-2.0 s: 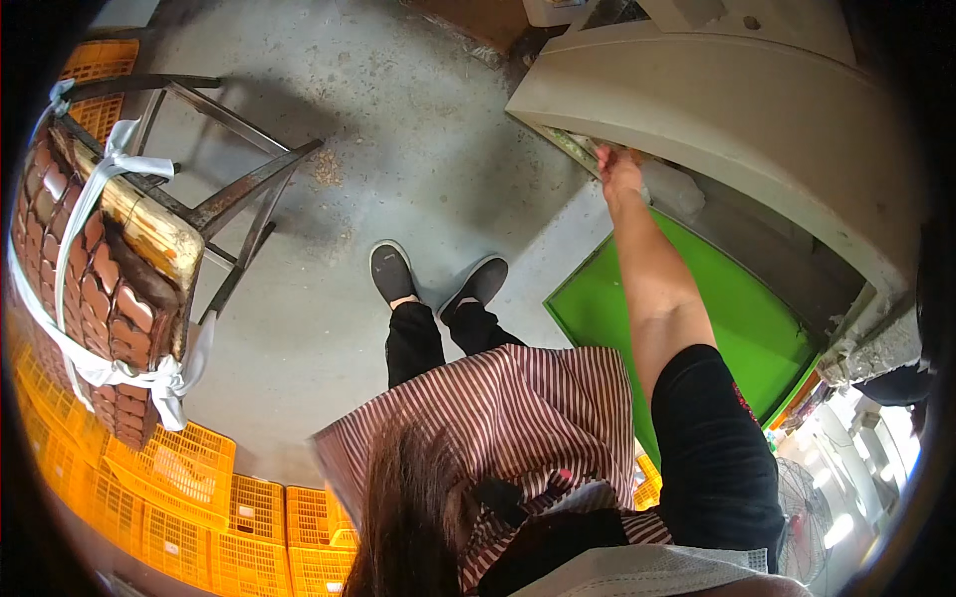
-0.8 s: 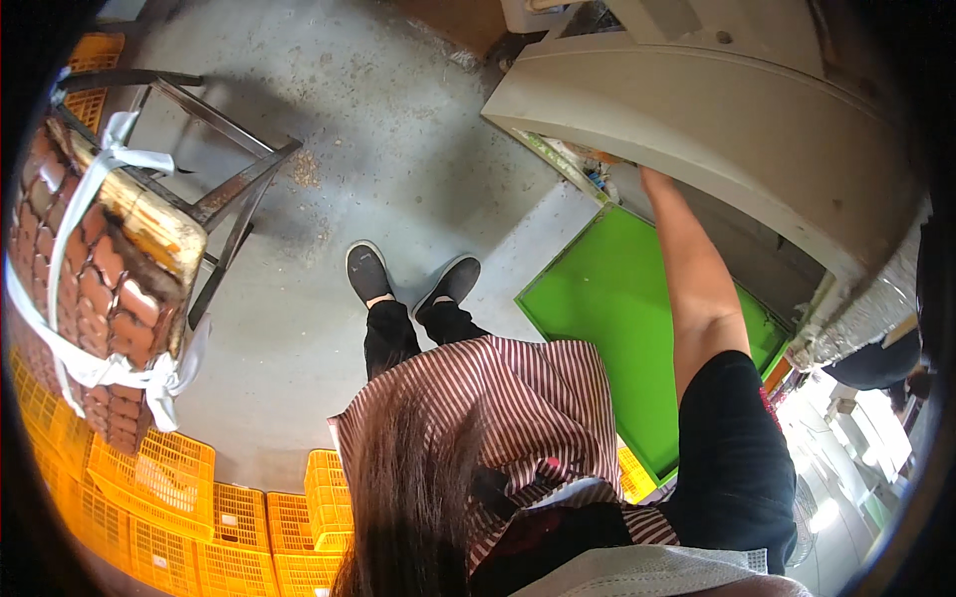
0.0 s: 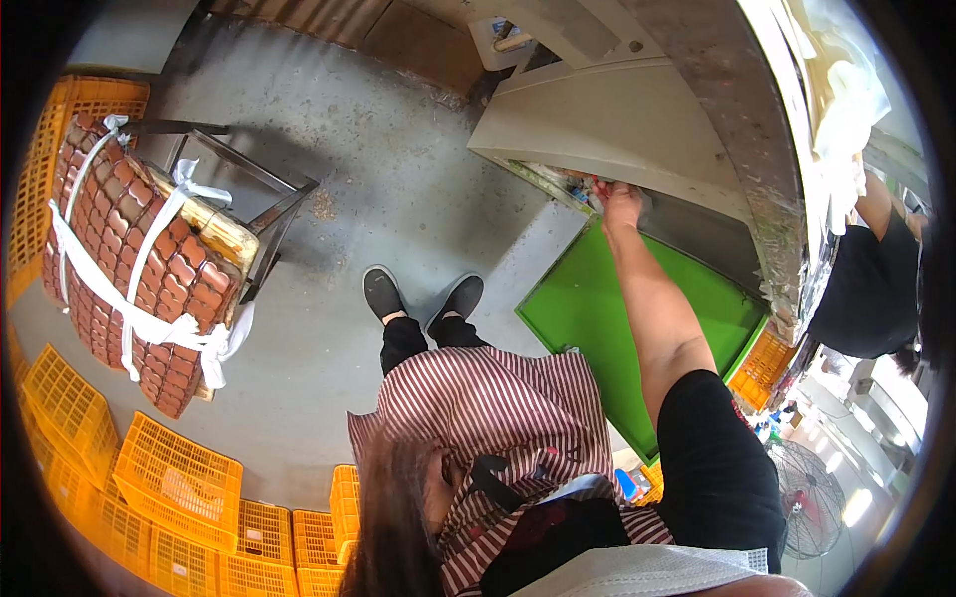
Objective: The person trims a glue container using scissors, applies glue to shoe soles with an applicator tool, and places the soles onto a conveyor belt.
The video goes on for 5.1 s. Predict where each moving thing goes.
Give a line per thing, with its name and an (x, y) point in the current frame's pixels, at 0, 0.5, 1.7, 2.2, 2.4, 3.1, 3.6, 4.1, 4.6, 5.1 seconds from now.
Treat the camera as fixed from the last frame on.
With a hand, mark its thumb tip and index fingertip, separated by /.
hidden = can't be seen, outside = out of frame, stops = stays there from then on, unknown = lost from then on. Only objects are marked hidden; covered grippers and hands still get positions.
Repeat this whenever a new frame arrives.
red-handled scissors: (599, 190) (585, 188) (823, 376) (813, 382) (832, 382) hidden hidden (873, 354) (844, 341) (824, 345)
green cabinet door: (624, 316) (624, 316) (624, 316) (624, 316) (631, 313) (674, 255) (731, 300) stops
left hand: (450, 466)/(445, 451) (450, 464)/(441, 447) (781, 468)/(765, 384) (781, 443)/(797, 372) (785, 464)/(813, 373) unknown
right hand: (619, 170)/(610, 172) (607, 169)/(596, 177) (794, 429)/(803, 396) (715, 393)/(751, 375) (660, 374)/(657, 366) (695, 229)/(677, 195) (884, 342)/(868, 298) (850, 379)/(845, 367) (837, 362)/(815, 341) (806, 374)/(795, 348)

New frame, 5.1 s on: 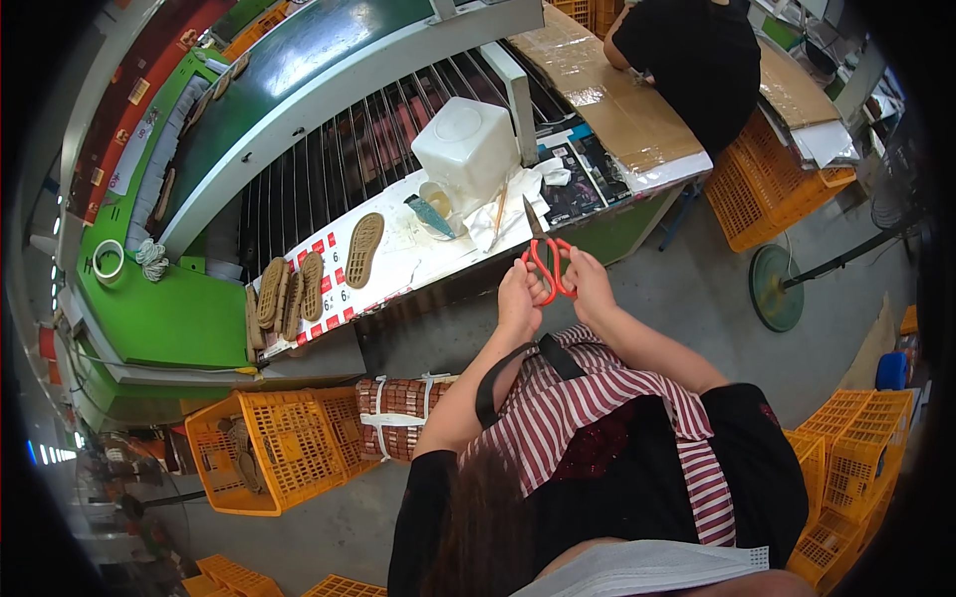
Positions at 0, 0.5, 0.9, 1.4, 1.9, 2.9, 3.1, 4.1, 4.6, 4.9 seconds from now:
red-handled scissors: (542, 251) (534, 258) (553, 220) (549, 207) (523, 216) (517, 219) (518, 217) (488, 220) (477, 222) (473, 218)
dark green glue applicator: (430, 216) (430, 216) (430, 216) (431, 215) (415, 213) (406, 233) (397, 237) (407, 237) stops
left hand: (516, 256)/(532, 265) (500, 269)/(521, 275) (458, 263)/(483, 266) (440, 244)/(459, 244) (439, 248)/(450, 244) (423, 275)/(423, 275) (413, 278)/(413, 280) (444, 153)/(437, 121) (485, 177)/(485, 109) (476, 188)/(485, 114)
right hand: (575, 247)/(560, 252) (562, 254)/(525, 263) (577, 202)/(551, 228) (564, 193)/(550, 225) (542, 203)/(525, 234) (534, 207)/(519, 236) (537, 208)/(521, 236) (511, 230)/(494, 231) (490, 212)/(485, 223) (489, 206)/(480, 222)

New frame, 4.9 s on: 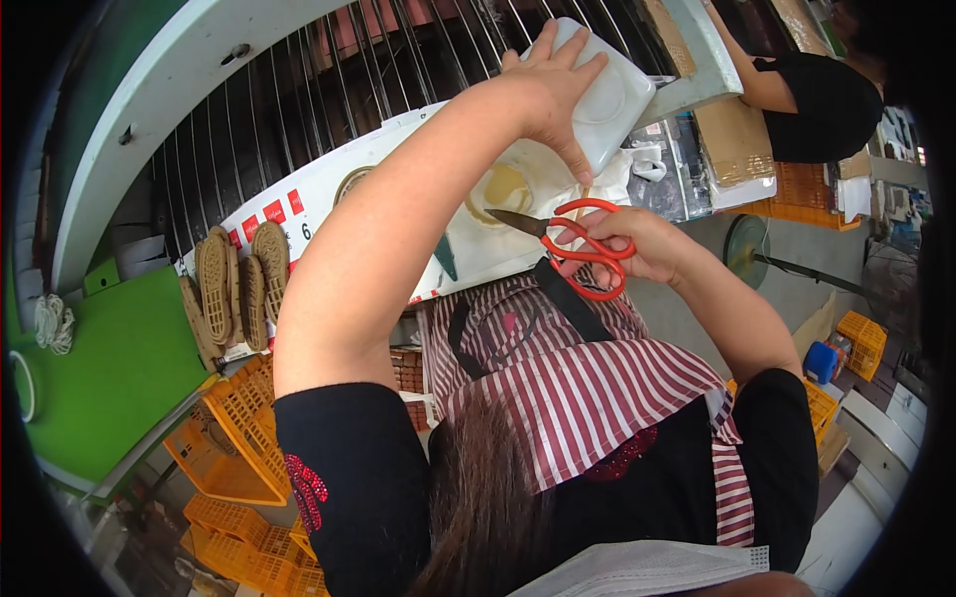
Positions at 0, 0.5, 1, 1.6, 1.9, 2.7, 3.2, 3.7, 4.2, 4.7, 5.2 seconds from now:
red-handled scissors: (560, 234) (554, 232) (561, 239) (553, 242) (544, 243) (552, 239) (551, 240) (560, 230) (558, 228) (547, 229) (522, 245)
right hand: (596, 232)/(566, 239) (587, 230)/(557, 238) (595, 233)/(567, 245) (583, 237)/(553, 250) (577, 245)/(545, 250) (581, 241)/(557, 247) (581, 239)/(555, 247) (587, 220)/(563, 237) (587, 225)/(562, 238) (567, 255)/(548, 249) (538, 276)/(524, 253)

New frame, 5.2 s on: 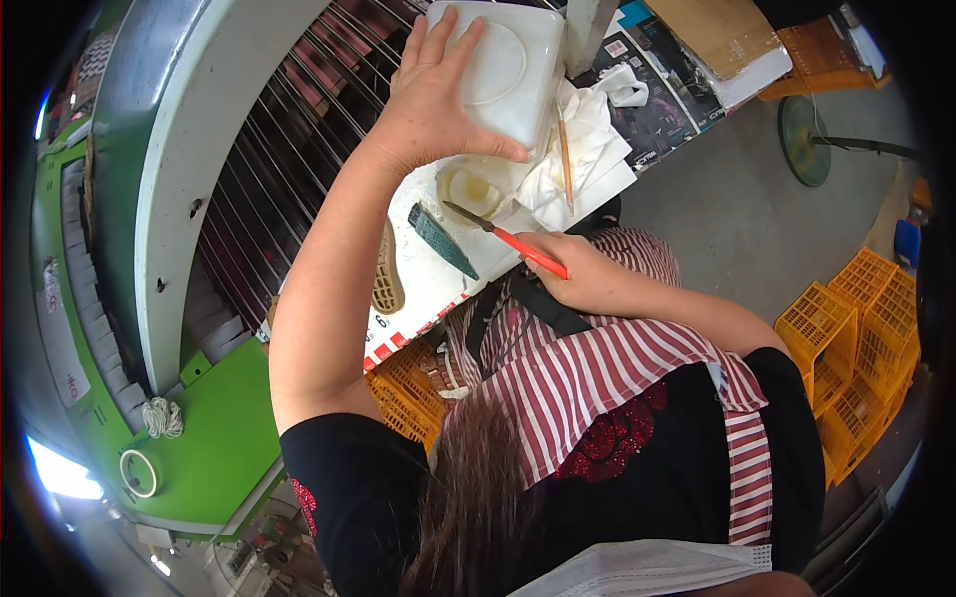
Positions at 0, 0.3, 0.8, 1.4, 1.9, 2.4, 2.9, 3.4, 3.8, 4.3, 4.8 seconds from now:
red-handled scissors: (505, 237) (495, 239) (503, 239) (493, 232) (490, 235) (472, 234) (497, 242) (488, 241) (481, 235) (484, 235) (475, 232)
left hand: (507, 161)/(470, 25) (517, 157)/(480, 20) (533, 152)/(497, 15) (521, 139)/(484, 15) (500, 149)/(465, 19) (496, 145)/(458, 22) (512, 134)/(471, 15) (513, 140)/(470, 16) (519, 134)/(476, 11) stops
right hand: (529, 264)/(512, 244) (518, 273)/(510, 262) (535, 275)/(516, 254) (511, 267)/(499, 247) (521, 276)/(506, 258) (490, 274)/(483, 252) (522, 287)/(506, 267) (508, 289)/(496, 250) (488, 277)/(478, 259) (509, 281)/(496, 255) (479, 284)/(478, 252)

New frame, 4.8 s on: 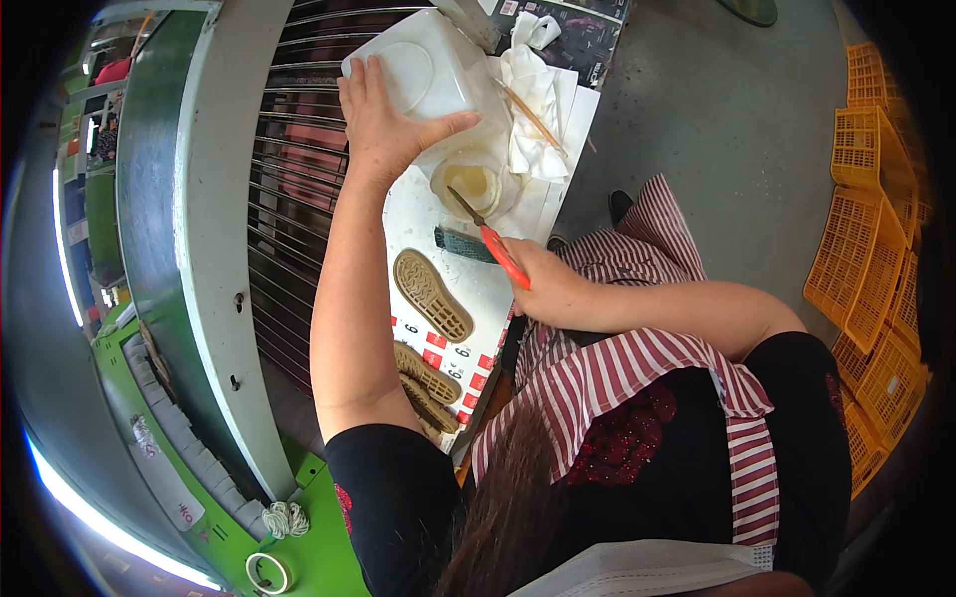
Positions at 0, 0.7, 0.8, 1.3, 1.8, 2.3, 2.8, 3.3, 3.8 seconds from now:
red-handled scissors: (490, 236) (514, 219) (511, 225) (496, 233) (505, 234) (489, 229) (550, 234) (598, 201) (507, 185)
left hand: (471, 129)/(371, 56) (472, 131)/(372, 60) (471, 132)/(370, 61) (467, 133)/(368, 60) (471, 133)/(369, 61) (470, 130)/(368, 60) (485, 125)/(380, 55) (487, 112)/(384, 52) (482, 106)/(401, 44)
right hand: (517, 280)/(503, 252) (564, 237)/(527, 226) (565, 245)/(526, 232) (536, 267)/(508, 238) (548, 268)/(516, 245) (514, 266)/(501, 251) (577, 270)/(556, 248) (647, 239)/(621, 213) (552, 176)/(519, 167)

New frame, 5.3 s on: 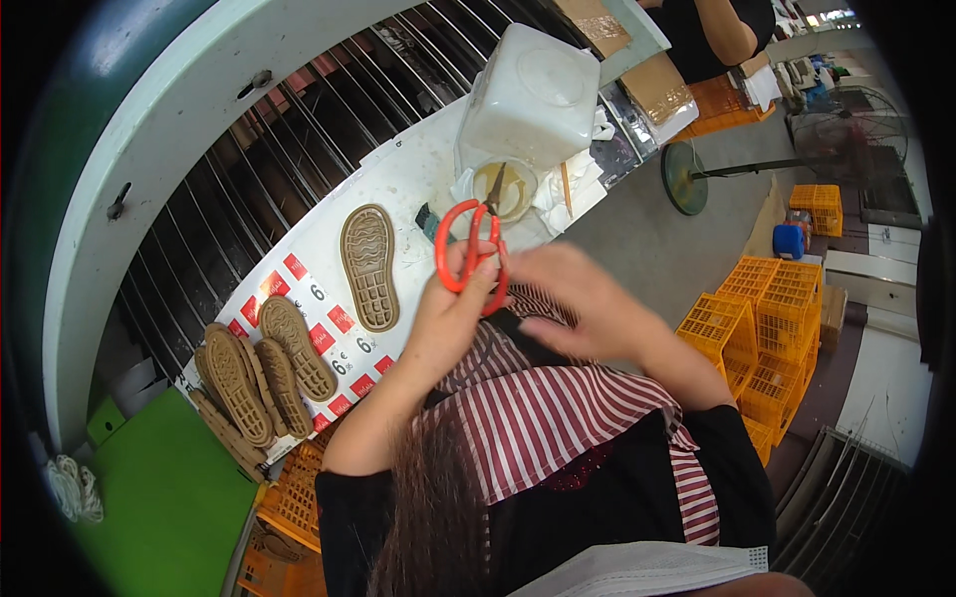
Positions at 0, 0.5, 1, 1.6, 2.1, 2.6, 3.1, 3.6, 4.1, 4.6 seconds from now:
red-handled scissors: (480, 236) (472, 233) (484, 220) (488, 237) (482, 234) (506, 238) (458, 241) (469, 227) (474, 233) (477, 245)
left hand: (489, 262)/(497, 251) (461, 249)/(463, 247) (476, 231)/(471, 251) (482, 257)/(483, 264) (475, 252)/(479, 242) (508, 263)/(501, 269) (441, 266)/(445, 275) (453, 247)/(452, 243) (459, 252)/(463, 239) (456, 269)/(461, 251)
right hand: (539, 304)/(531, 248) (520, 84)/(524, 44) unknown

